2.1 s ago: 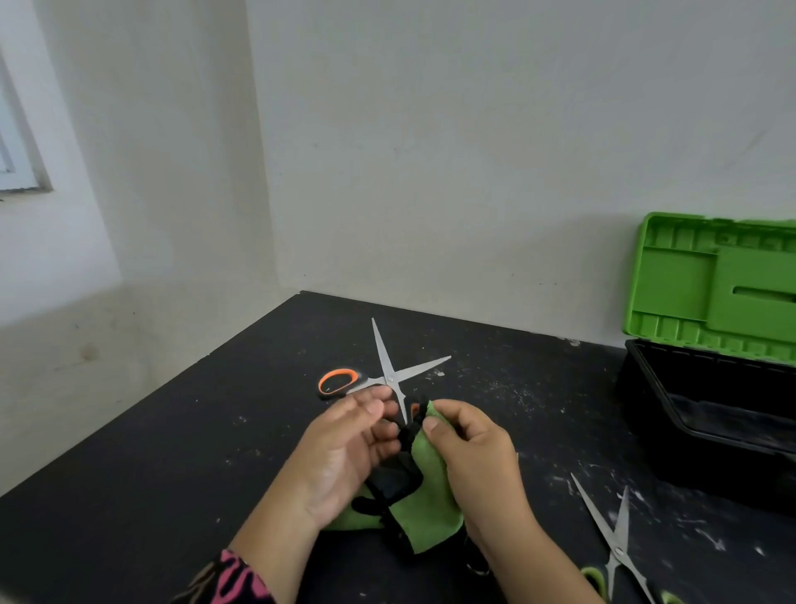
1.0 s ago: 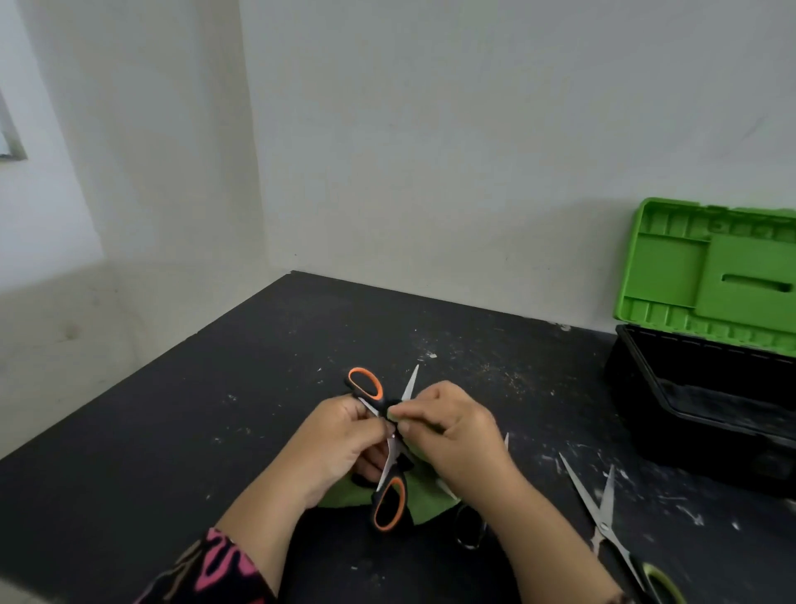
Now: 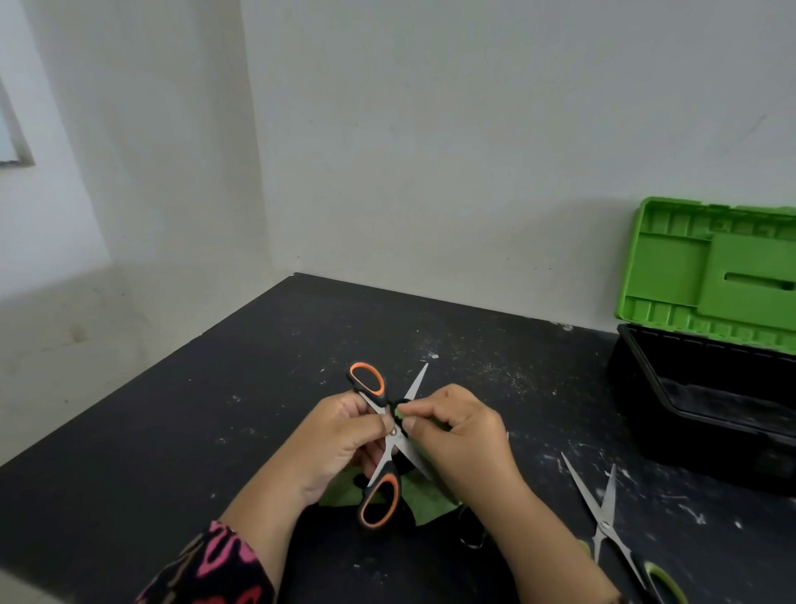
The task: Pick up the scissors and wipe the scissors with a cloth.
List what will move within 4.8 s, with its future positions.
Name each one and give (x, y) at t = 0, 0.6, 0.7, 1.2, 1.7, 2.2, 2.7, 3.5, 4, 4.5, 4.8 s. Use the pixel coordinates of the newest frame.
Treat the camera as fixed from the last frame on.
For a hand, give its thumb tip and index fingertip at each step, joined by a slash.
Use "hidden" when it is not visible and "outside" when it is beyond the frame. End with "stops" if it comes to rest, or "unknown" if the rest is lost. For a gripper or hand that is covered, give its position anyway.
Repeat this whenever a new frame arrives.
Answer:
orange and black handled scissors: (394, 432) (400, 452) (397, 447) (405, 457) (400, 438) (399, 439) (392, 426) (383, 416) stops
green cloth with black trim: (413, 486) (431, 470) (432, 466) (434, 471) (416, 485) (417, 487) (414, 480) (411, 474) (405, 478) (412, 471) (401, 479)
left hand: (390, 424)/(391, 429) (405, 442)/(403, 444) (405, 441)/(400, 444) (409, 443)/(407, 449) (393, 425)/(394, 436) (394, 427)/(393, 436) (388, 415)/(391, 424) (379, 403)/(382, 410) stops
right hand: (409, 416)/(396, 407) (454, 381)/(445, 370) (468, 376)/(461, 366) (456, 378)/(453, 377) (420, 406)/(411, 399) (414, 412)/(402, 405) (423, 402)/(410, 388) (418, 405)/(404, 394) (405, 420)/(394, 411) (423, 402)/(412, 392) (397, 426)/(390, 428)

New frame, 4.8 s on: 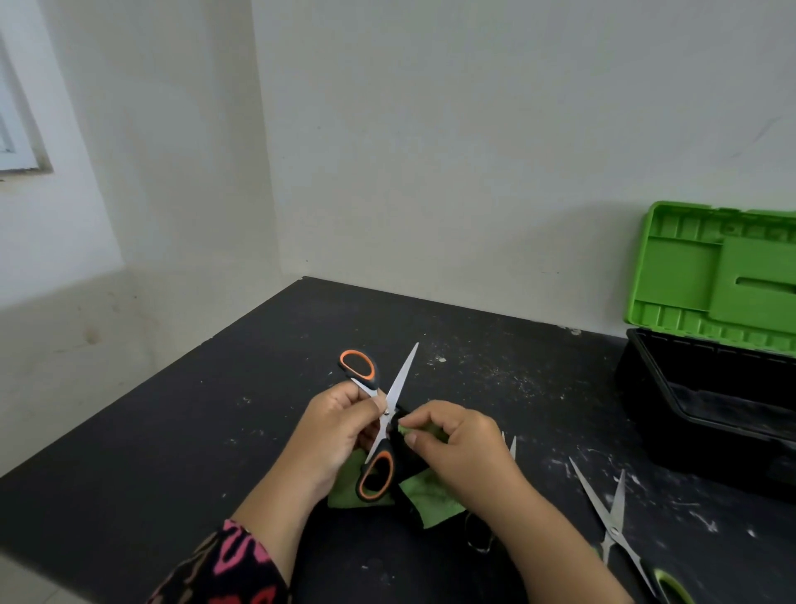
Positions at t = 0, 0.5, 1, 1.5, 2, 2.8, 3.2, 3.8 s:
orange and black handled scissors: (387, 413) (401, 423) (405, 433) (358, 385) (412, 398) (431, 407) (420, 416) (414, 416)
green cloth with black trim: (408, 481) (418, 487) (420, 488) (423, 460) (424, 465) (429, 481) (424, 485) (412, 490)
left hand: (384, 400)/(386, 410) (394, 414)/(395, 424) (399, 423)/(402, 432) (351, 379)/(357, 390) (411, 400)/(414, 407) (400, 409)/(425, 392) (422, 414)/(418, 431) (410, 420)/(414, 434)
right hand: (404, 429)/(397, 431) (412, 416)/(398, 406) (424, 411)/(412, 399) (484, 377)/(474, 365) (425, 389)/(418, 398) (447, 393)/(451, 407) (433, 398)/(433, 402) (421, 402)/(412, 392)

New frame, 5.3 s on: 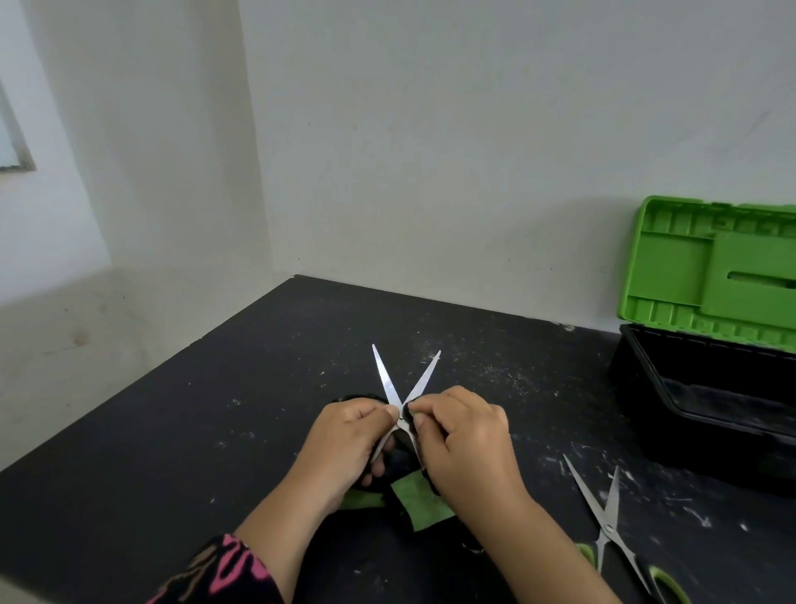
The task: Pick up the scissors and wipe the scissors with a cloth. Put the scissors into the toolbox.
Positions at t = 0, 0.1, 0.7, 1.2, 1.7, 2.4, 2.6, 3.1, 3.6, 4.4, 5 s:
orange and black handled scissors: (402, 420) (404, 420) (389, 410) (403, 419) (367, 390) (377, 393) (376, 393) (384, 383) (580, 405) (725, 373) hidden
green cloth with black trim: (408, 488) (407, 489) (424, 471) (404, 493) (394, 480) (393, 472) stops
left hand: (394, 406)/(393, 442) (395, 409)/(395, 442) (379, 400)/(388, 426) (382, 402)/(398, 431) (369, 386)/(376, 395) (376, 387)/(386, 399) (373, 387)/(387, 401) (379, 377)/(402, 395) (539, 383)/(546, 388) (587, 416)/(550, 389) (585, 412)/(549, 394)
right hand: (421, 411)/(404, 414) (413, 414)/(399, 415) (477, 376)/(466, 366) (395, 429)/(382, 438) (417, 436)/(403, 450) (395, 431)/(382, 436) (393, 436)/(377, 440) (398, 424)/(381, 415) (585, 437)/(575, 427) (737, 375)/(733, 362) (707, 393)/(707, 403)

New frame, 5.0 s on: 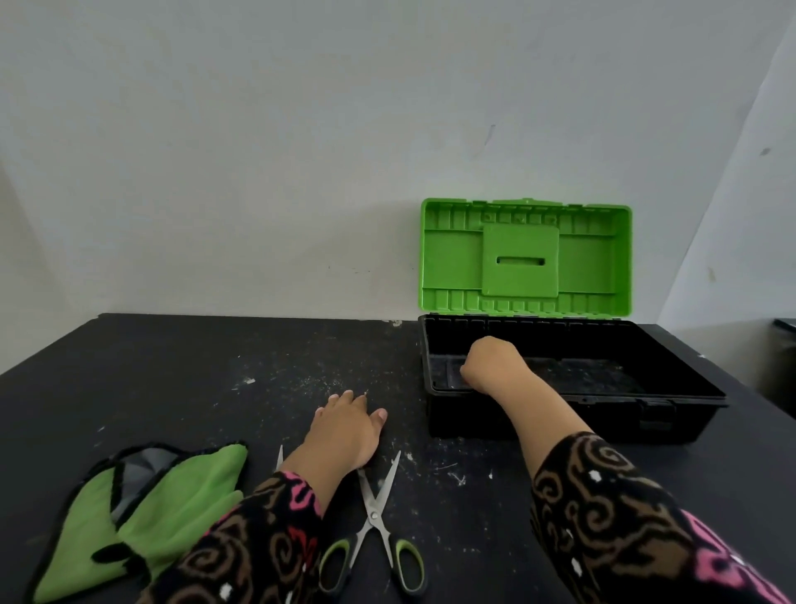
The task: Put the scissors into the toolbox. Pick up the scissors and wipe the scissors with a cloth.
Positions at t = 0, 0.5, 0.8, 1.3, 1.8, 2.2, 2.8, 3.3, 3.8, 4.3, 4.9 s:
green cloth with black trim: (144, 513) (144, 513) (144, 513) (144, 513) (144, 513) (156, 527) (207, 490) (192, 510) (183, 537) stops
black handled scissors: (280, 463) (280, 463) (284, 488) (229, 450) (122, 453) (154, 438) (172, 438) (215, 439) (225, 442) (224, 444) (233, 453)
left hand: (381, 405)/(360, 393) (280, 434)/(271, 455) (238, 481)/(246, 461) (214, 448)/(229, 471) (106, 454)/(85, 481) (124, 443)/(119, 458) (157, 447)/(142, 462) (194, 441)/(183, 456) (207, 448)/(185, 466) (211, 451)/(184, 473) (216, 459)/(191, 482)
right hand: (472, 366)/(473, 374) (301, 472)/(295, 476) (268, 539)/(275, 507) (212, 486)/(209, 482) (227, 460)/(220, 418) (227, 457)/(225, 456) (299, 404)/(301, 375) (277, 412)/(262, 380) (239, 427)/(213, 417) (210, 445)/(193, 433) (250, 407)/(230, 396)

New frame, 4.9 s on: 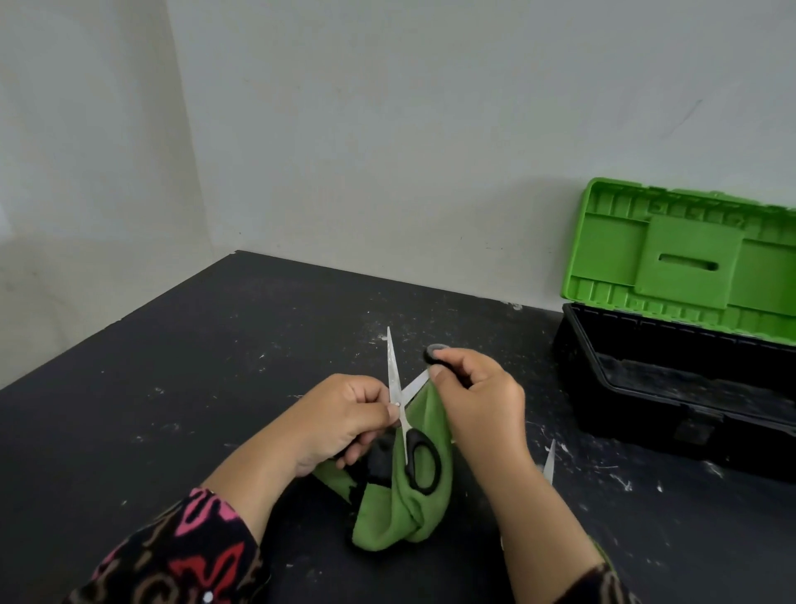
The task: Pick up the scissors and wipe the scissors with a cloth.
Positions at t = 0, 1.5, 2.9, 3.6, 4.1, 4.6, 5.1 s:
green cloth with black trim: (398, 473) (395, 479) (400, 472) (402, 469) (402, 468) (418, 460) (417, 477)
black handled scissors: (399, 406) (388, 390) (390, 395) (392, 395) (391, 394) (389, 392) (396, 391)
left hand: (398, 409)/(384, 426) (363, 395)/(386, 409) (385, 386)/(386, 399) (384, 394)/(385, 408) (386, 392)/(384, 408) (389, 391)/(388, 409) (392, 384)/(388, 404)
right hand: (434, 365)/(425, 350) (398, 398)/(371, 390) (404, 392)/(386, 370) (419, 398)/(388, 380) (420, 395)/(390, 373) (468, 364)/(455, 371) (395, 391)/(394, 408)

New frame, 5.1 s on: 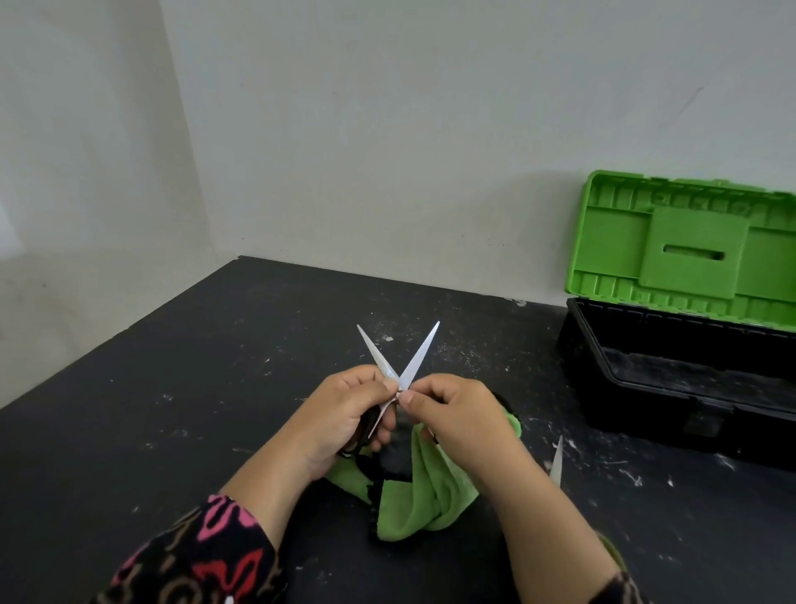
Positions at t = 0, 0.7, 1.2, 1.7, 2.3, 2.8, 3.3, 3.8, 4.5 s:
green cloth with black trim: (423, 477) (431, 473) (401, 440) (398, 450) (406, 448) (398, 445) (386, 422) (392, 434) (408, 451)
black handled scissors: (400, 391) (463, 383) (431, 381) (406, 386) (433, 357) (427, 350) (429, 349) (403, 361) (430, 346)
left hand: (396, 384)/(392, 405) (427, 409)/(424, 420) (398, 373)/(405, 369) (394, 362)/(412, 379) (413, 379)/(425, 374) (408, 375)/(419, 372) (366, 343)/(362, 346) (374, 345)/(374, 353) (422, 378)/(428, 372)
right hand: (399, 392)/(399, 408) (466, 387)/(461, 389) (430, 386)/(426, 391) (407, 389)/(403, 397) (456, 391)/(442, 359) (440, 368)/(439, 348) (445, 362)/(444, 343) (423, 369)/(426, 352) (437, 361)/(451, 342)

